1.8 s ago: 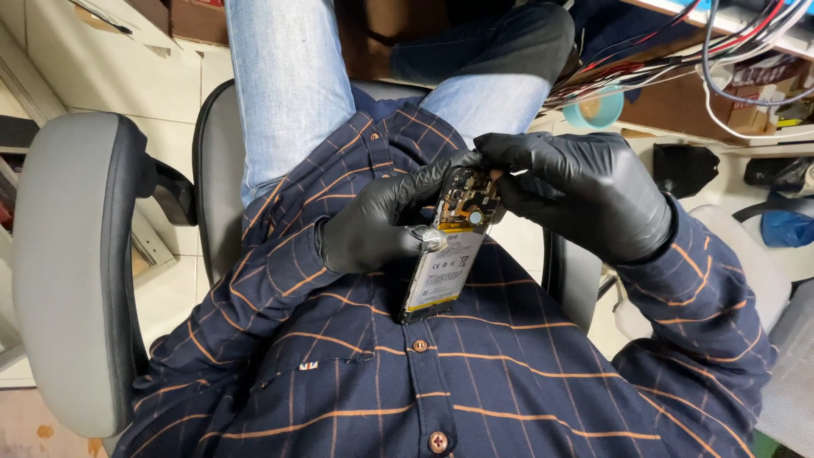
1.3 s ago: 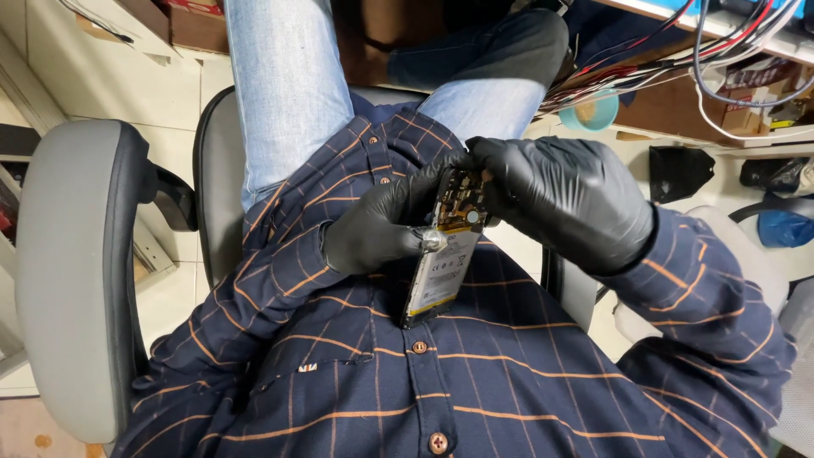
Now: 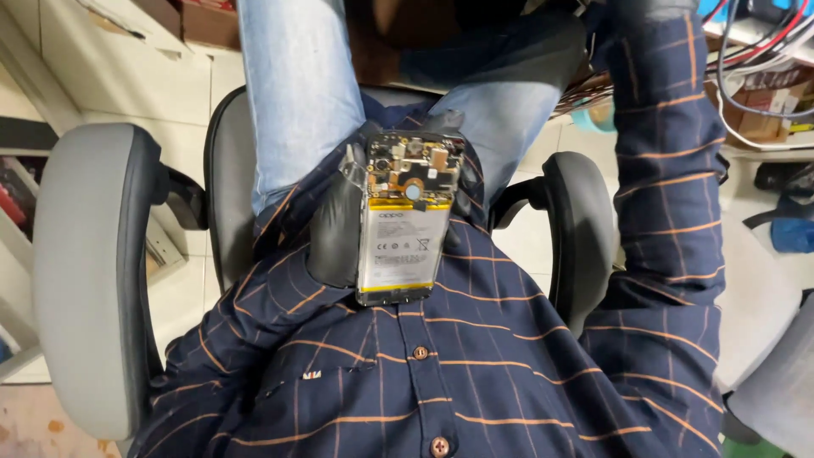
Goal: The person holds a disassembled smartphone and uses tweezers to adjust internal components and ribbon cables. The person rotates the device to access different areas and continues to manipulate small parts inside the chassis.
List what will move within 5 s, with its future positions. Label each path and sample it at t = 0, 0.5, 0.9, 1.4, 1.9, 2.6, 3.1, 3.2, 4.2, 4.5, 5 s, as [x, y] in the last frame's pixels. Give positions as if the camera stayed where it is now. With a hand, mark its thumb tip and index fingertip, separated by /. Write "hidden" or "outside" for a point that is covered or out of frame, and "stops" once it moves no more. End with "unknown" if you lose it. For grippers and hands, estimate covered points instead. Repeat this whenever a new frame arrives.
opened Oppo smartphone: [408, 219] [416, 247] [411, 250] [414, 251] [418, 252] [417, 245] [425, 245] [425, 246] [423, 245] [416, 243] [431, 246]
curved metal tweezers: hidden hidden [488, 214] [487, 209] [490, 235] [514, 226] [516, 181] [514, 180] [528, 182] [518, 202] [513, 192]
left hand: [377, 210]/[388, 186] [373, 220]/[381, 204] [362, 212]/[370, 201] [416, 211]/[426, 203] [425, 219]/[433, 218] [405, 192]/[446, 175] [409, 183]/[443, 167] [415, 182]/[444, 166] [415, 181]/[446, 164] [415, 188]/[444, 164] [404, 215]/[448, 158]

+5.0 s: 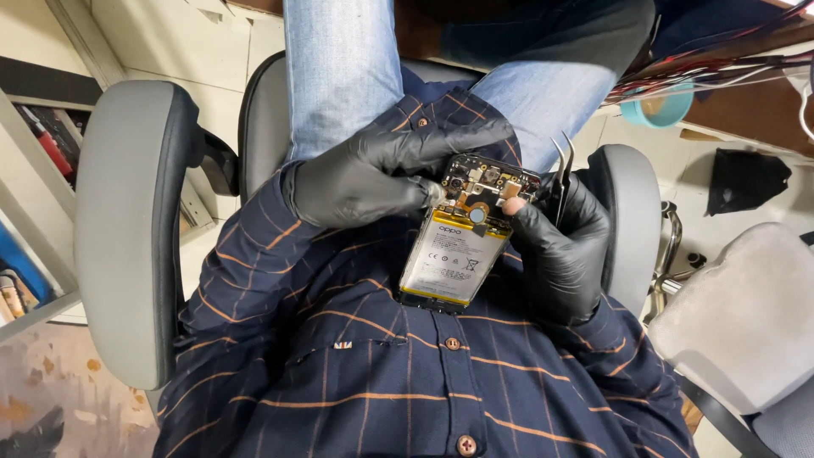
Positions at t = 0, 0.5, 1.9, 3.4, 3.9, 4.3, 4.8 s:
opened Oppo smartphone: [466, 233] [464, 238] [476, 231] [484, 238] [491, 260] [491, 255] [494, 247]
curved metal tweezers: [562, 182] [571, 196] [574, 185] [577, 207] [584, 245] [581, 236] [586, 224]
left hand: [441, 197]/[497, 137] [455, 193]/[498, 158] [472, 230]/[504, 137] [483, 231]/[501, 142] [481, 258]/[495, 165] [484, 242]/[503, 159] [490, 247]/[501, 144]
right hand: [509, 202]/[519, 194] [519, 212]/[530, 208] [521, 200]/[531, 189] [524, 215]/[540, 207] [533, 254]/[557, 245] [530, 246]/[552, 237] [531, 233]/[550, 224]

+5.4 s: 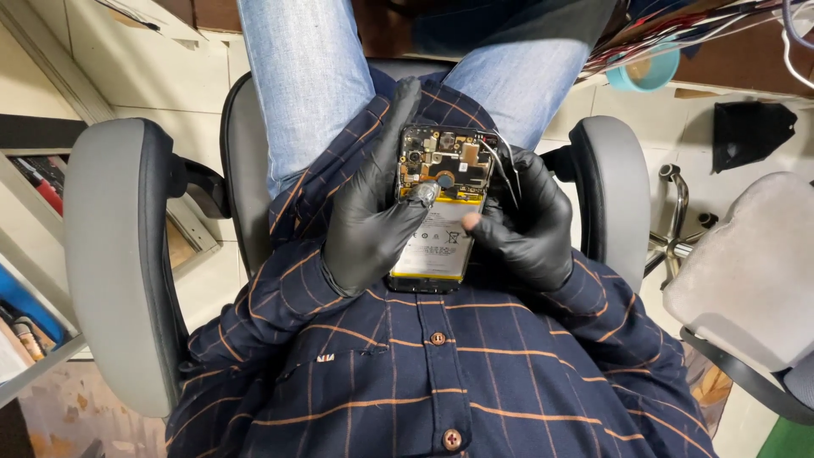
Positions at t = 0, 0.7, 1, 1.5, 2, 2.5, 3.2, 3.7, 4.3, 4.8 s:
opened Oppo smartphone: [439, 210] [445, 218] [446, 219] [443, 216] [432, 212] [428, 209] [420, 197] [433, 202] [355, 160] outside
curved metal tweezers: [509, 174] [510, 186] [513, 178] [511, 174] [546, 165] [510, 174] [498, 180] [505, 176] [516, 37] outside
left hand: [432, 190]/[409, 95] [451, 204]/[421, 112] [453, 212]/[426, 117] [449, 209]/[423, 115] [437, 186]/[394, 86] [434, 181]/[388, 81] [426, 167]/[379, 67] [452, 186]/[408, 74] [400, 175]/[285, 27] outside
right hand: [469, 217]/[493, 155] [468, 220]/[495, 168] [472, 206]/[496, 173] [467, 198]/[491, 181] [524, 181]/[508, 158] [476, 199]/[480, 177] [469, 213]/[473, 178] [476, 197]/[479, 185] [523, 60]/[514, 76] outside

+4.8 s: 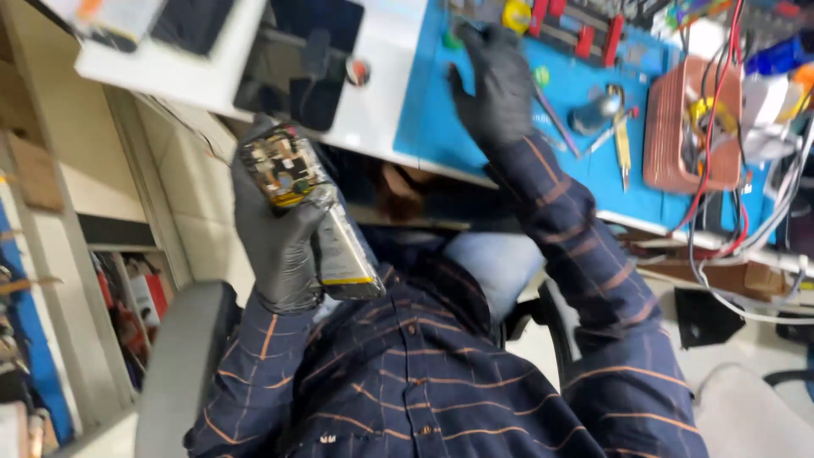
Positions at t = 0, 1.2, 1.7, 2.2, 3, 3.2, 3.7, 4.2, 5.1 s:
opened Oppo smartphone: [315, 214] [340, 159] [330, 145] [326, 157] [328, 152] [327, 148] [329, 153] [329, 148] [320, 151]
left hand: [328, 198]/[268, 130] [353, 146]/[352, 84] [341, 123]/[333, 75] [340, 135]/[326, 84] [345, 129]/[330, 82] [344, 125]/[330, 77] [334, 131]/[330, 87] [328, 123]/[330, 84] [324, 143]/[314, 76]
right hand: [451, 63]/[465, 22] outside outside outside outside outside outside outside outside

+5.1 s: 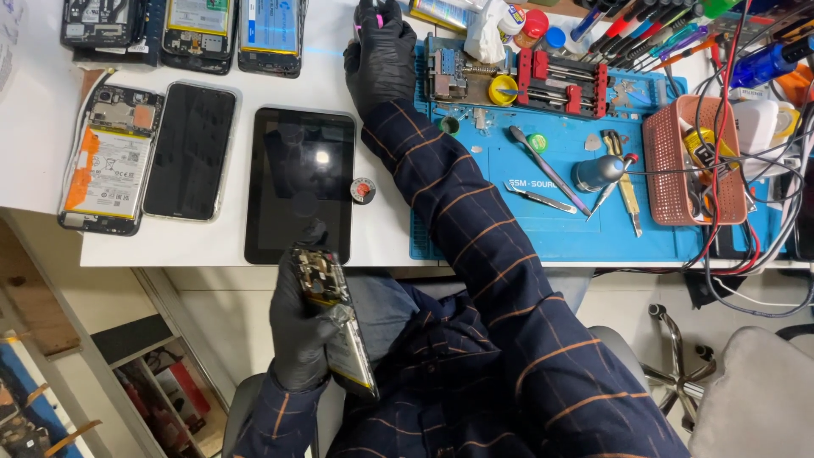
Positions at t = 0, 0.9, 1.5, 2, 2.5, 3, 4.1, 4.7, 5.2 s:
opened Oppo smartphone: [337, 321] [320, 316] stops
left hand: [340, 315]/[311, 235] [327, 305]/[286, 232] stops
right hand: [355, 45]/outside [359, 46]/[363, 1] stops

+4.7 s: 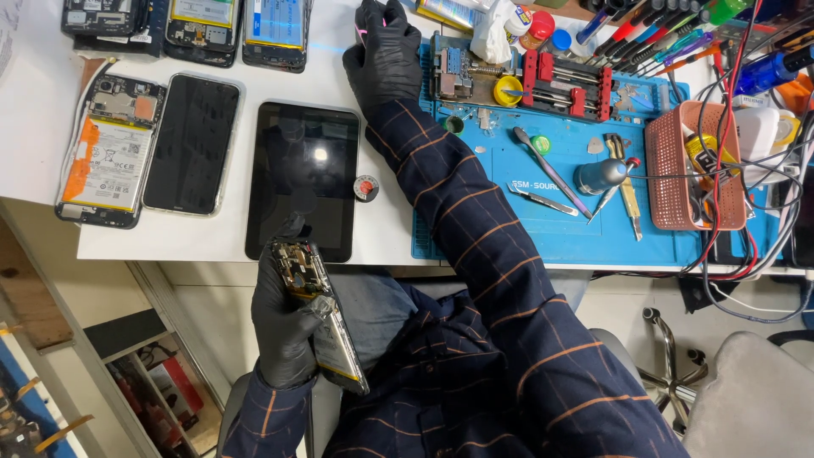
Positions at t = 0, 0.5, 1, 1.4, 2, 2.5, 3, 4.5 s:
left hand: [331, 300]/[291, 230] [330, 300]/[292, 231] [329, 297]/[291, 230] [330, 297]/[290, 228] [329, 296]/[290, 229] [330, 298]/[290, 228] [329, 300]/[288, 227] [316, 294]/[274, 225]

